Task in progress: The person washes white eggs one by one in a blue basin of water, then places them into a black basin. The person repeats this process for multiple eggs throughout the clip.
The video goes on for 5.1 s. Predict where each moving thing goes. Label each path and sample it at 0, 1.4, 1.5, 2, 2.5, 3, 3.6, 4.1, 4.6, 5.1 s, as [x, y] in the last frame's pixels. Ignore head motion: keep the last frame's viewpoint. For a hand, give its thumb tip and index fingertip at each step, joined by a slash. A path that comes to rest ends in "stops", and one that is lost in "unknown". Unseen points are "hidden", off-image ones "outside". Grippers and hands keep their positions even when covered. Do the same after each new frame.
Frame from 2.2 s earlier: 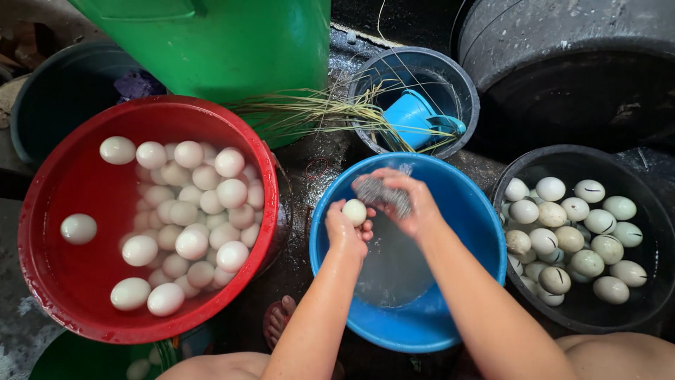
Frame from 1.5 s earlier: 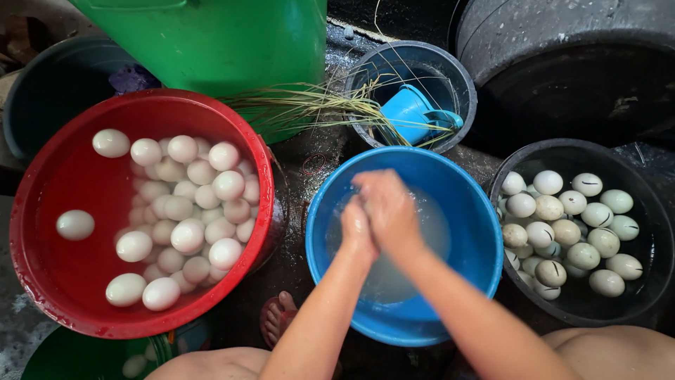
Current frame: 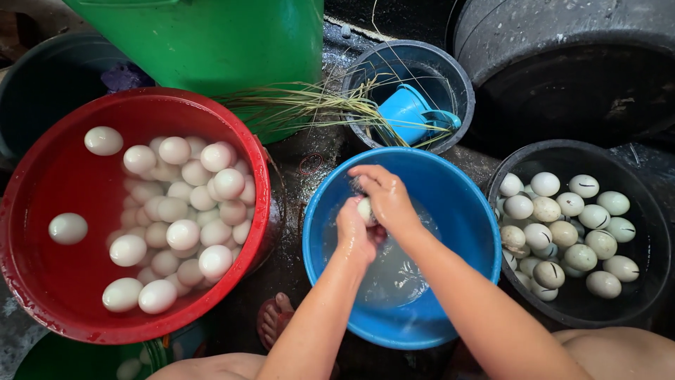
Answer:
white egg: [365, 210] [361, 206] [357, 209] [356, 197] [361, 205] [366, 213] [350, 212] [370, 215] [365, 213] [359, 210]
steel wool scrubber: [360, 186] [385, 220] [394, 221] [385, 217] [364, 210] [374, 204] [382, 200] [364, 190] [388, 208] [401, 219]
left hand: [356, 197]/[370, 197] [354, 184]/[363, 193] [348, 191]/[362, 196] [337, 193]/[355, 191] [356, 196]/[370, 196] [359, 195]/[372, 200] [336, 201]/[354, 204] [360, 198]/[373, 198] [359, 198]/[374, 197] [355, 189]/[363, 199]
right hand: [357, 190]/[345, 183] [390, 208]/[382, 207] [395, 213]/[389, 210] [348, 214]/[341, 206] [372, 200]/[360, 190] [376, 196]/[367, 188] [387, 180]/[374, 180] [362, 181]/[353, 180] [366, 193]/[354, 183] [395, 203]/[393, 206]

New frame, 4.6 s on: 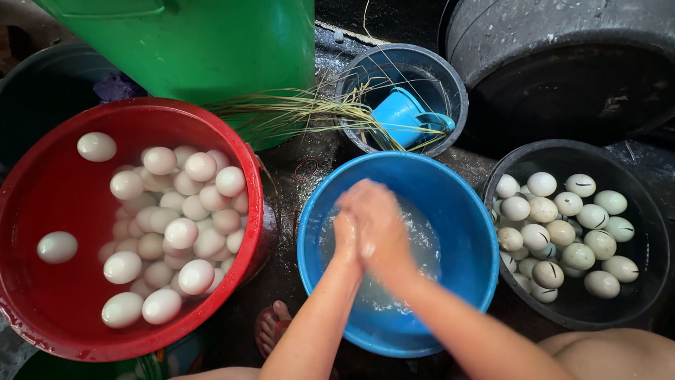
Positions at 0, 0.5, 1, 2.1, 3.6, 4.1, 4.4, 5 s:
white egg: [361, 217] [356, 215] hidden [359, 216] hidden [349, 207] [340, 201] [352, 207]
steel wool scrubber: [385, 212] [399, 222] hidden [381, 197] hidden [399, 216] [392, 215] [367, 213]
left hand: [355, 203]/[370, 201] [351, 194]/[359, 204] [345, 207]/[359, 204] [349, 199]/[362, 200] [357, 202]/[373, 195] [339, 193]/[356, 197] [334, 193]/[355, 192] [357, 201]/[379, 208]
right hand: [361, 197]/[349, 188] [393, 206]/[390, 209] [340, 217]/[332, 207] [388, 184]/[381, 181] [363, 206]/[351, 200] [400, 205]/[394, 203] [348, 215]/[346, 207] [363, 201]/[349, 195]

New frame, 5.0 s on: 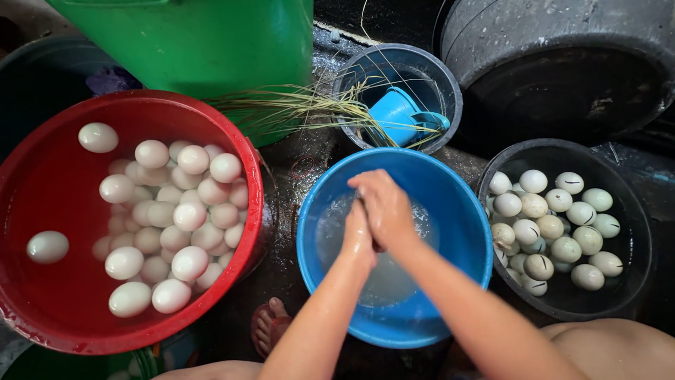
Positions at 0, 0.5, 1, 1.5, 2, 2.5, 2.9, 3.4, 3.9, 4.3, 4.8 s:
white egg: [349, 204] [360, 209] [351, 209] [373, 212] [357, 206] [350, 214] [358, 215] [369, 216] [357, 208] [368, 214] [383, 222]
steel wool scrubber: [365, 209] [368, 190] [386, 196] [363, 186] [381, 214] [380, 198] [348, 212] [362, 191] [401, 211] [408, 211] [421, 212]
left hand: [353, 198]/[375, 205] [352, 195]/[364, 209] [340, 193]/[355, 197] [363, 193]/[377, 206] [349, 189]/[367, 197] [344, 193]/[353, 201] [350, 197]/[367, 194] [359, 198]/[373, 199] [351, 191]/[356, 196] [342, 199]/[356, 193] [374, 203]/[386, 202]
right hand: [361, 197]/[347, 191] [370, 180]/[362, 178] [387, 181]/[377, 180] [361, 174]/[350, 174] [376, 192]/[364, 191] [387, 184]/[375, 183] [352, 196]/[343, 186] [371, 192]/[360, 188] [400, 192]/[389, 193] [341, 202]/[332, 192] [384, 196]/[373, 190]

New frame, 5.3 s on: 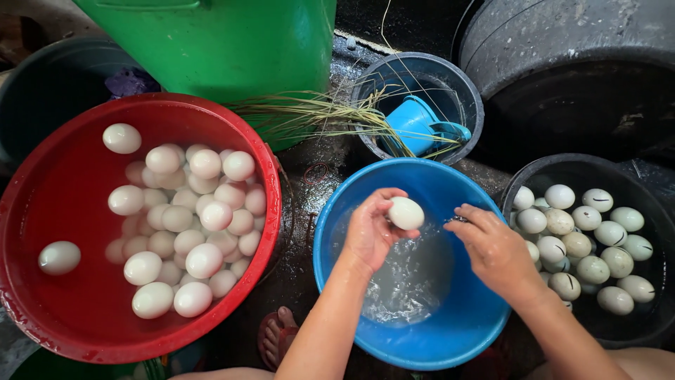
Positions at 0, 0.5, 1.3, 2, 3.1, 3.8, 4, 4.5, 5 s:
white egg: [405, 213] [199, 177] [184, 199] stops
white egg: hidden hidden hidden hidden hidden [375, 237] [374, 232] [382, 232] [388, 232]
steel wool scrubber: [462, 221] [470, 237] [476, 228] [477, 230] [479, 229] [401, 219] [409, 226] [400, 221] [383, 211]
left hand: [386, 197]/[401, 191] [201, 155]/[182, 139] [417, 245]/[418, 221] [397, 258]/[395, 236] [389, 230]/[382, 214] [371, 211]/[384, 223] [367, 212]/[382, 217] [359, 208]/[379, 207] [378, 213]/[396, 219]
right hand: [461, 232]/[449, 220] [472, 225]/[457, 213] [478, 218]/[466, 206] [479, 217]/[467, 205] [480, 218]/[469, 205] [397, 206]/[393, 205] [403, 215]/[399, 216] [367, 215]/[360, 204] [388, 206]/[375, 202]

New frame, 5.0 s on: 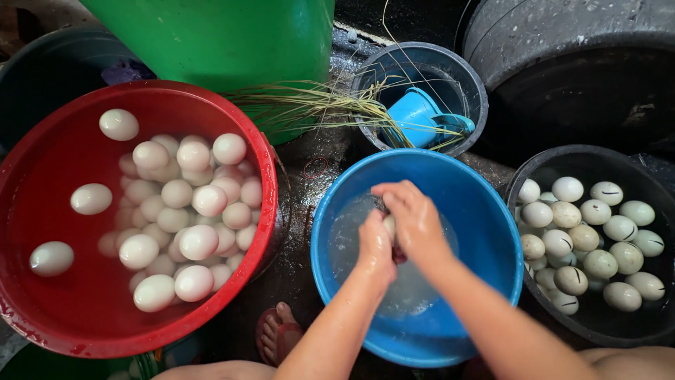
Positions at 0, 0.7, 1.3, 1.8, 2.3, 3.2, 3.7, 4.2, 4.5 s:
white egg: [388, 227] [382, 212] [380, 215] [379, 216] [380, 219] [382, 216] [382, 214] [380, 208] [372, 207]
steel wool scrubber: [382, 205] [408, 218] [398, 213] [381, 203] [376, 194] [370, 217] [389, 211] [401, 208] [411, 214]
left hand: [378, 208]/[397, 214] [380, 190]/[386, 200] [351, 203]/[373, 198] [367, 199]/[379, 197] [372, 198]/[385, 201] [362, 204]/[380, 200] [370, 200]/[387, 201] [372, 188]/[383, 194] [361, 189]/[376, 194]
right hand: [387, 199]/[374, 196] [408, 206]/[400, 205] [366, 209]/[355, 196] [393, 199]/[378, 187] [385, 196]/[373, 190] [372, 209]/[361, 198] [381, 189]/[367, 180] [393, 189]/[382, 193] [408, 200]/[401, 200]

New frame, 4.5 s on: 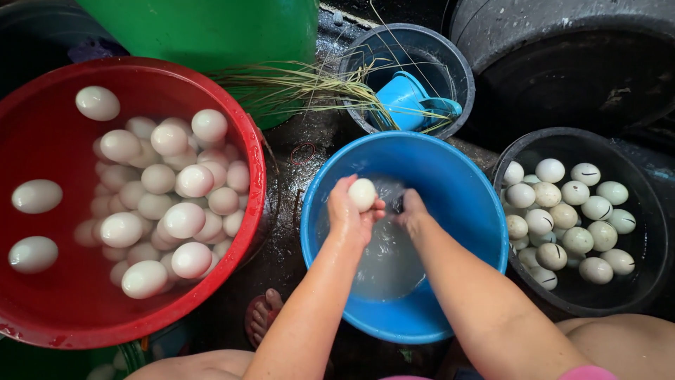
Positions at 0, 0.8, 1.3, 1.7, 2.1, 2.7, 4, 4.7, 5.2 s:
white egg: [362, 194] [372, 185] [367, 186] [372, 197] [377, 186] [353, 191] [377, 194] [365, 193] [371, 192]
steel wool scrubber: [398, 203] [356, 197] [357, 202] [379, 202] [403, 192] [389, 187] [370, 172] [392, 207] [387, 196]
left hand: [351, 176]/[365, 181] [356, 178]/[367, 182] [351, 179]/[363, 181] [361, 178]/[374, 178] [357, 163]/[381, 168] [339, 174]/[357, 179] [366, 176]/[380, 186] [361, 171]/[364, 179] [336, 174]/[353, 169]
right hand: [395, 189]/[389, 189] [375, 203]/[359, 191] [375, 217]/[361, 208] [381, 183]/[366, 171] [400, 171]/[389, 164] [390, 172]/[382, 172] [375, 173]/[361, 167] [392, 191]/[384, 191] [347, 207]/[343, 191]

